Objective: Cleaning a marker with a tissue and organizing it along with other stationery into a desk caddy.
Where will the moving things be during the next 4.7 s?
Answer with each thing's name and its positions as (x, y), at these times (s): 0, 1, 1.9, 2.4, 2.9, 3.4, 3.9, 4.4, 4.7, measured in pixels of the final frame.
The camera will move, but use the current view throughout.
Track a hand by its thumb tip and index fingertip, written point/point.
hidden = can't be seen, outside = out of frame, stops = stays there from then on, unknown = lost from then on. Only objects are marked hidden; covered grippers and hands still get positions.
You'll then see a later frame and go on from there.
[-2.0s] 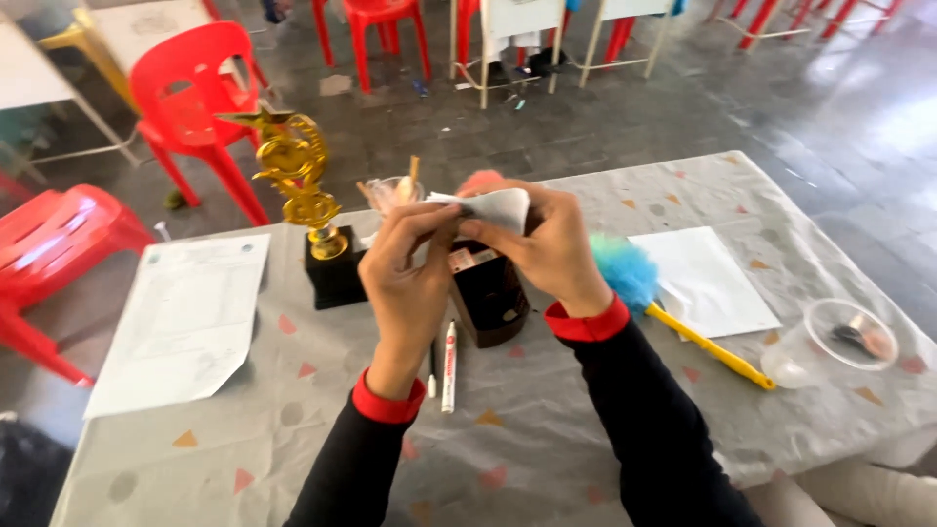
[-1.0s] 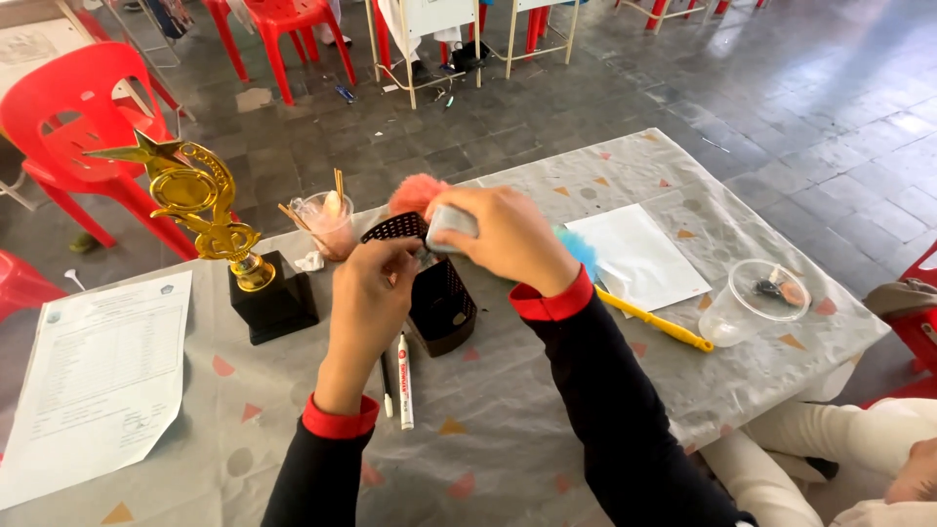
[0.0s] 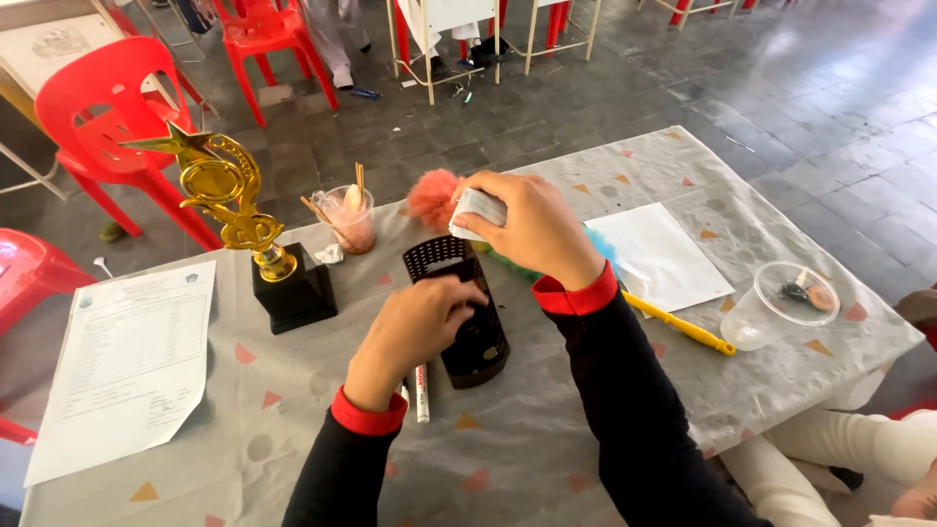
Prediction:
white folded tissue: (477, 212) (474, 214) (463, 235) (460, 243) (451, 241) (449, 248) (457, 268) (479, 272) (481, 282)
dark desk caddy: (466, 315) (463, 317) (455, 324) (453, 322) (456, 321) (458, 321) (460, 324) (459, 335) (458, 337)
left hand: (469, 312)/(480, 301) (438, 299)/(445, 293) (451, 293)/(438, 289) (442, 298)/(443, 291) (434, 276)/(428, 252) (446, 275)/(422, 255) (440, 286)/(427, 272) (442, 292)/(426, 278) (433, 286)/(420, 278)
right hand: (458, 221)/(463, 192) (455, 222)/(458, 195) (445, 240)/(443, 215) (451, 243)/(439, 224) (441, 253)/(434, 233) (436, 256)/(439, 251) (424, 264)/(447, 268) (446, 277)/(447, 267) (441, 293)/(436, 275)

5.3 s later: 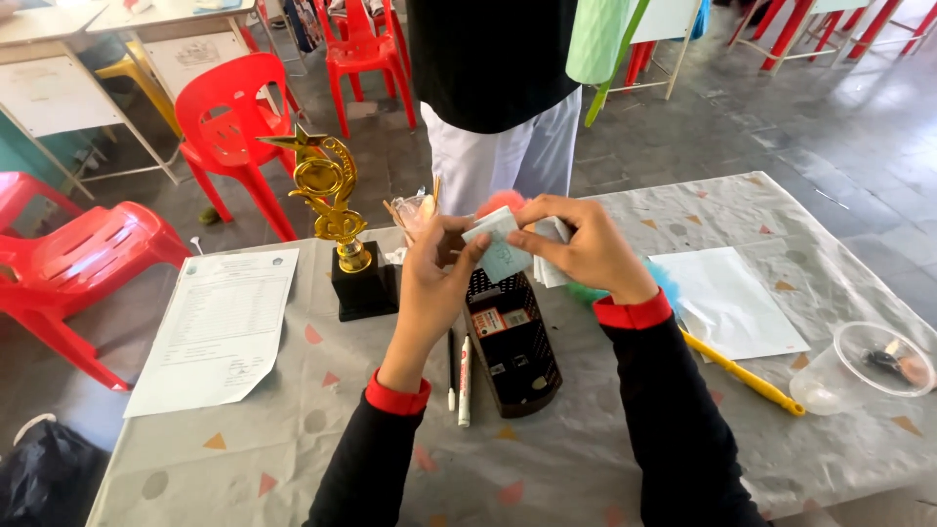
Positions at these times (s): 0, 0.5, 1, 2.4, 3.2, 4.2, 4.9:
white folded tissue: (550, 252) (554, 283) (543, 217) (559, 258) (553, 248) (558, 262) (543, 285)
folded lined paper: (498, 244) (469, 235) (493, 252) (518, 261) (514, 247) (508, 263) (503, 285)
left hand: (485, 240)/(475, 229) (465, 233)/(432, 172) (487, 243)/(484, 212) (507, 311)/(493, 294) (502, 295)/(487, 304) (502, 294)/(476, 256) (460, 345)/(462, 327)
right hand: (512, 243)/(517, 231) (519, 285)/(496, 265) (559, 179)/(544, 171) (527, 252)/(535, 238) (520, 237)/(531, 226) (525, 252)/(536, 237) (518, 284)/(516, 266)

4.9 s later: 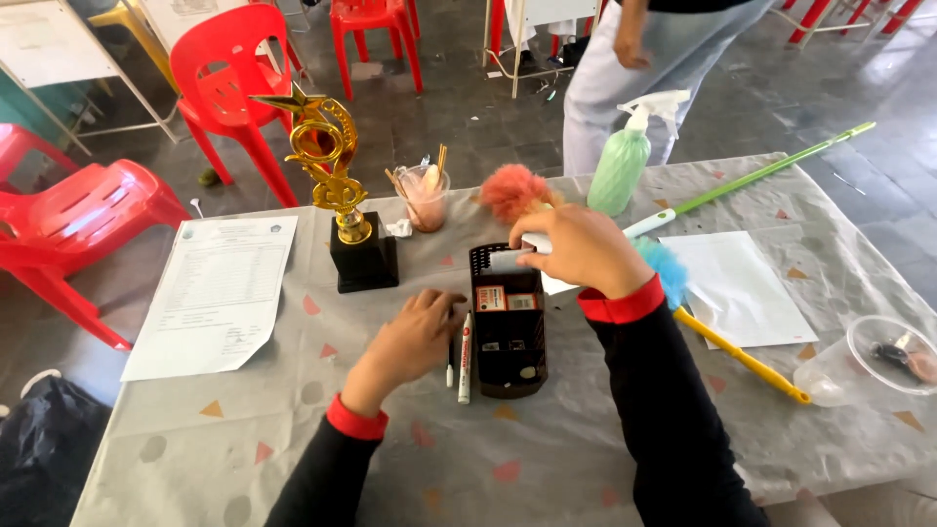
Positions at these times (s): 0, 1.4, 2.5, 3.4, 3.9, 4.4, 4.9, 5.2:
white folded tissue: (548, 263) (542, 226) (506, 186) (550, 191) (579, 177) (577, 180) (549, 201) (549, 202)
white marker: (466, 359) (431, 317) (452, 188) (333, 178) (415, 299) (425, 302) (441, 309) (441, 309)
left hand: (459, 321)/(462, 303) (432, 292)/(421, 265) (461, 197)/(446, 166) (328, 165)/(307, 145) (449, 277)/(437, 263) (451, 266)/(431, 249) (309, 318)/(270, 298) (391, 326)/(375, 309)
right hand: (521, 261)/(520, 242) (541, 181)/(527, 177) (514, 208)/(513, 152) (560, 175)/(566, 169) (584, 161)/(598, 175) (584, 158)/(594, 171) (553, 182)/(564, 176) (555, 181)/(563, 175)

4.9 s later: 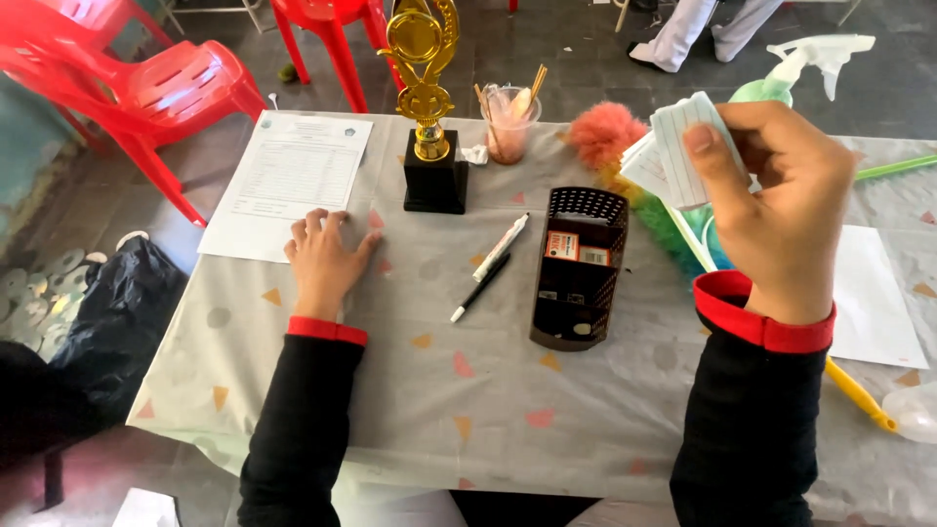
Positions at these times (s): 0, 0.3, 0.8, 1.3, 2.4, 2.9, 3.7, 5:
white folded tissue: (676, 152) (676, 153) (665, 153) (591, 178) (741, 121) (739, 129) (744, 125) (734, 135)
white marker: (501, 247) (501, 247) (501, 247) (501, 247) (501, 247) (501, 247) (554, 139) hidden
black pen with white tip: (480, 287) (480, 287) (467, 263) (565, 115) (583, 153) (606, 192) hidden hidden
dark desk caddy: (577, 268) (577, 268) (577, 268) (577, 268) (577, 268) (577, 268) (577, 268) (585, 288)
left hand: (371, 235)/(338, 207) (450, 259)/(437, 240) (448, 279)/(455, 260) (557, 140)/(564, 124) (585, 151)/(585, 134) (612, 212)/(612, 155) (537, 173)/(531, 139) (582, 324)/(550, 312)
right hand: (692, 129)/(702, 125) (694, 128)/(701, 124) (684, 133)/(690, 130) (595, 179)/(592, 146) (746, 118)/(763, 121) (752, 110)/(765, 115) (759, 104)/(772, 109) (755, 107)/(766, 120)

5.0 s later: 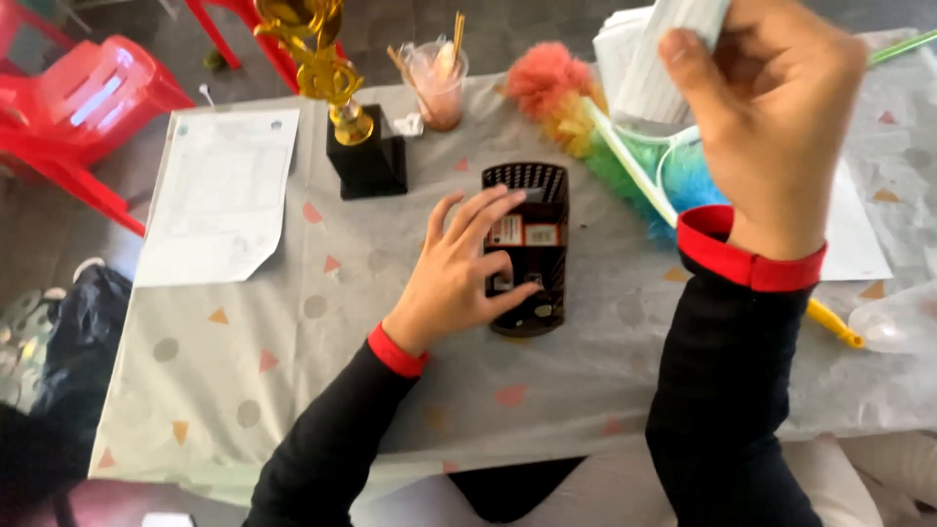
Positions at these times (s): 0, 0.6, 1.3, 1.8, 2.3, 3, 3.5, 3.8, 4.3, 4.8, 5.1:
white folded tissue: (651, 62) (642, 101) (634, 143) (657, 118) (648, 84) (667, 67) hidden hidden hidden (596, 170) (596, 176)
dark desk caddy: (527, 250) (519, 243) (473, 223) (481, 225) stops
green-handled squeegee: (685, 139) (685, 139) (785, 96) (785, 92) (776, 73) (801, 64) (795, 84) (783, 105) (756, 124) (740, 147) (744, 143)
left hand: (529, 288)/(495, 281) (537, 323)/(509, 308) (492, 284)/(470, 280) (505, 286)/(495, 281) (508, 281)/(494, 279) (509, 279)/(495, 279) (510, 278)/(496, 276) (510, 281)/(496, 279) (436, 236)/(444, 222) (273, 201)/(247, 181) (306, 201)/(274, 182)
right hand: (668, 25)/(685, 38) (635, 105)/(654, 69) (607, 179)/(632, 130) (619, 145)/(651, 88) (603, 89)/(655, 36) (624, 54)/(662, 28) (604, 68)/(643, 60) (607, 76)/(617, 47) (600, 129)/(595, 89) (553, 160)/(564, 116) (543, 148)/(558, 108)

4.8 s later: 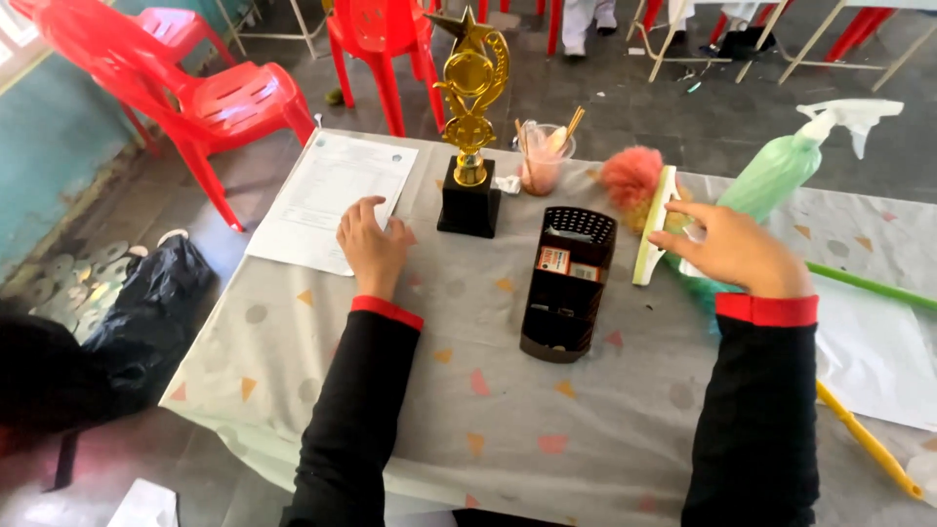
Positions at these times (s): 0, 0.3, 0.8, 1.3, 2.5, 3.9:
white folded tissue: (691, 258) (694, 262) (637, 178) (575, 166) outside outside
plastic cup with wooden skewers: (543, 158) (543, 158) (543, 158) (544, 160) outside outside
empty clear plastic cup: (924, 468) (924, 468) (924, 468) (924, 468) (924, 468) (621, 367)
left hand: (393, 218)/(380, 197) (414, 226)/(393, 204) (459, 218)/(424, 170) (453, 226)/(424, 182) outside (625, 422)/(627, 305)
right hand: (654, 240)/(668, 205) (651, 226)/(667, 197) (604, 171)/(633, 130) (545, 173)/(573, 126) outside outside

